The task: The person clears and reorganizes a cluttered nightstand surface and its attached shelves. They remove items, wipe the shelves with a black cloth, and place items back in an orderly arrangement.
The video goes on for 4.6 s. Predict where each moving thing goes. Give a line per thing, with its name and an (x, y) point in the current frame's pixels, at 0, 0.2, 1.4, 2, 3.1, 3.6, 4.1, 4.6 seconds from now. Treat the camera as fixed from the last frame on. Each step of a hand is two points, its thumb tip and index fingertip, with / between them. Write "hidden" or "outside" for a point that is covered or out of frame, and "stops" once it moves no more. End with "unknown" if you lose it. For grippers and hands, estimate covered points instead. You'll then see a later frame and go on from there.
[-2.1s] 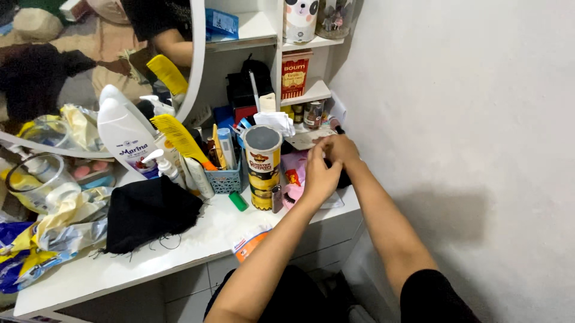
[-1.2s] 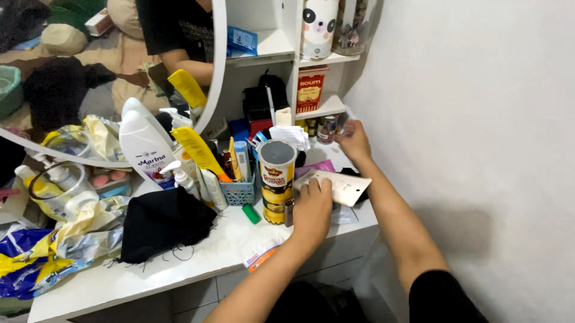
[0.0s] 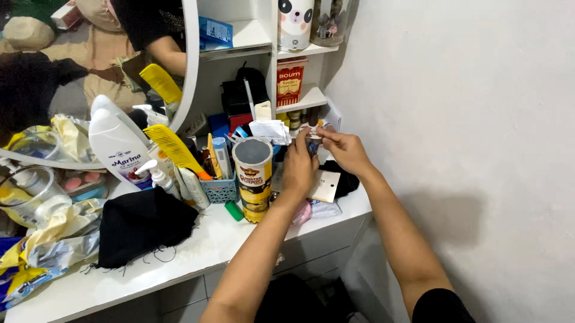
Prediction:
clear jar with red and white lid: (312, 139) (312, 139) (335, 89) (327, 74) (316, 157) (302, 140) (307, 124) (325, 125)
black wiping cloth: (343, 179) (343, 179) (343, 179) (343, 179) (300, 137) (326, 132) (353, 167) (342, 174)
left hand: (316, 157)/(304, 127) (317, 159)/(303, 129) (324, 165)/(306, 127) (327, 165)/(309, 129) (325, 169)/(311, 146) (324, 153)/(299, 132) (328, 137)/(296, 120) (328, 148)/(307, 118)
right hand: (322, 142)/(317, 130) (329, 139)/(328, 134) (320, 99)/(337, 89) (318, 88)/(341, 76) (319, 146)/(313, 132) (349, 134)/(336, 136) (352, 170)/(358, 171) (318, 134)/(323, 123)

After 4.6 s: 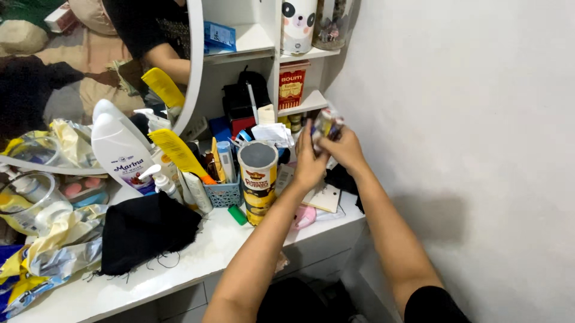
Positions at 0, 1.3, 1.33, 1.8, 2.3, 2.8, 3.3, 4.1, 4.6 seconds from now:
clear jar with red and white lid: (326, 127) (316, 74) stops
small pink bottle with black cap: hidden hidden hidden (323, 152) (315, 158) (333, 84) (313, 92) stops
left hand: (329, 150)/(309, 120) (333, 184)/(322, 156) (333, 184)/(322, 156) (327, 178)/(312, 153) (316, 174)/(302, 149) (330, 181)/(318, 150) (333, 184)/(325, 157) (330, 179)/(321, 152) (333, 178)/(323, 152)
right hand: (319, 136)/(324, 125) (331, 135)/(329, 133) (330, 137)/(329, 134) (329, 143)/(331, 142) (313, 164)/(316, 156) (332, 79)/(336, 77) (313, 96)/(318, 90) (314, 114)/(319, 112) (312, 113)/(317, 116)

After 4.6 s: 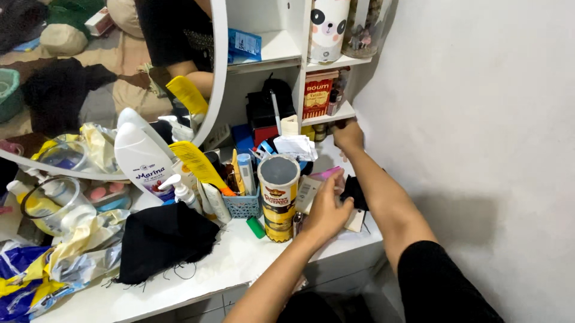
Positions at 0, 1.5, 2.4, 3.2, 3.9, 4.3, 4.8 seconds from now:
black wiping cloth: (356, 192) (382, 169) (378, 194) (390, 196) stops
slim brown bottle: (341, 125) (366, 185) (354, 176) (351, 165) (330, 143) (347, 103) (342, 99)
left hand: (351, 201)/(342, 171) (372, 198)/(372, 182) (360, 185)/(354, 172) (354, 223)/(337, 189) (346, 230)/(335, 211) (338, 222)/(333, 211) (338, 219)/(334, 217)
right hand: (330, 125)/(335, 128) (409, 182)/(398, 175) (381, 204)/(386, 192) (341, 175)/(346, 163) (325, 151)/(333, 139) (342, 110)/(350, 94) (357, 116)/(364, 102)

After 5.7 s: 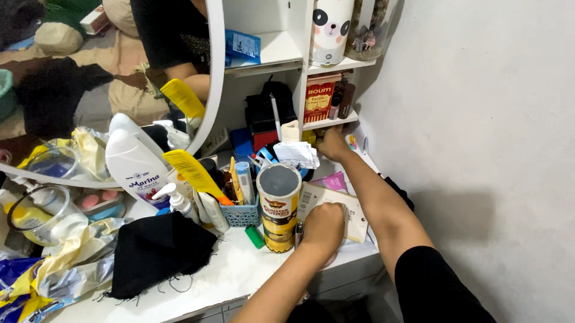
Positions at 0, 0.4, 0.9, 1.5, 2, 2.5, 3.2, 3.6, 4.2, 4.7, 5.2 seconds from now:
small olive glass jar: (321, 137) (320, 138) (339, 159) (325, 157) hidden hidden hidden hidden hidden hidden hidden
small dark cosmetic bottle: (347, 133) (347, 133) (347, 133) (347, 133) (347, 133) (347, 133) (348, 125) (338, 130) (324, 154) (315, 177) (323, 179)
left hand: (335, 216)/(336, 216) (333, 216)/(335, 215) (335, 214)/(334, 213) (338, 229)/(339, 224) (337, 229)/(337, 225) (335, 231)/(337, 224) (334, 228)/(336, 223) (337, 225)/(338, 222) (337, 230)/(337, 226) (344, 241)/(334, 232) (344, 231)/(336, 227)
right hand: (314, 145)/(322, 125) (315, 148)/(321, 125) (331, 175)/(333, 137) (319, 171)/(320, 134) (304, 175)/(306, 136) (301, 176)/(304, 144) (338, 135)/(335, 120) (333, 133)/(337, 126) (317, 165)/(322, 155) (311, 179)/(310, 170) (345, 127)/(346, 129)

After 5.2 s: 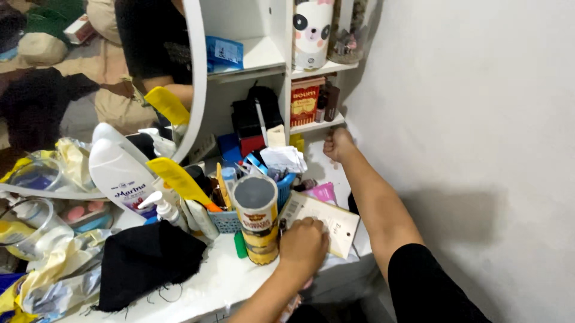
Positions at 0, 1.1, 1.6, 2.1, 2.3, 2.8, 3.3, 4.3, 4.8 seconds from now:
flat cream and red card package: (322, 221) (322, 221) (322, 221) (322, 221) (322, 221) (317, 216) (318, 208) (323, 196) (330, 189)
left hand: (325, 235)/(317, 232) (320, 228)/(313, 232) (319, 228)/(314, 232) (319, 228)/(314, 231) (320, 231)/(315, 232) (349, 255)/(329, 224) (348, 247)/(355, 223) (381, 231)/(383, 215) (348, 167)/(349, 164)
right hand: (330, 131)/(331, 133) (330, 119)/(330, 114) (329, 110)/(328, 106) (324, 107)/(323, 112) (323, 114)/(324, 112) (323, 118)/(325, 106) (330, 111)/(333, 106) (330, 117)/(328, 112) (332, 118)/(330, 112)

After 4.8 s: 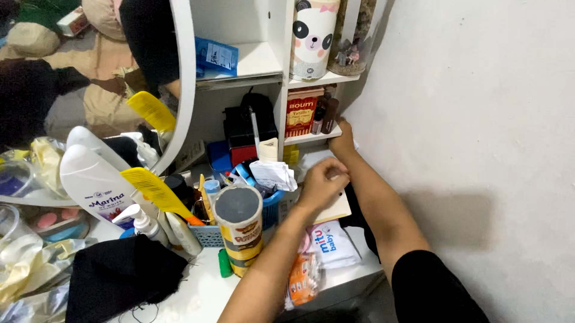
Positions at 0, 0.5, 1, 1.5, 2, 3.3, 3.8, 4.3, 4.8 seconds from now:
left hand: (343, 179)/(345, 175) (300, 136)/(301, 137) (290, 146)/(291, 146) (301, 138)/(303, 138) (301, 137)/(304, 140) (300, 137)/(303, 139) (302, 138)/(307, 140) stops
right hand: (329, 124)/(327, 118) (328, 127)/(327, 119) (334, 124)/(334, 115) (329, 118)/(331, 112) (331, 115)/(342, 103) (338, 120)/(341, 110) (346, 117)/(345, 110) (346, 117)/(348, 107) (350, 119)/(352, 109)

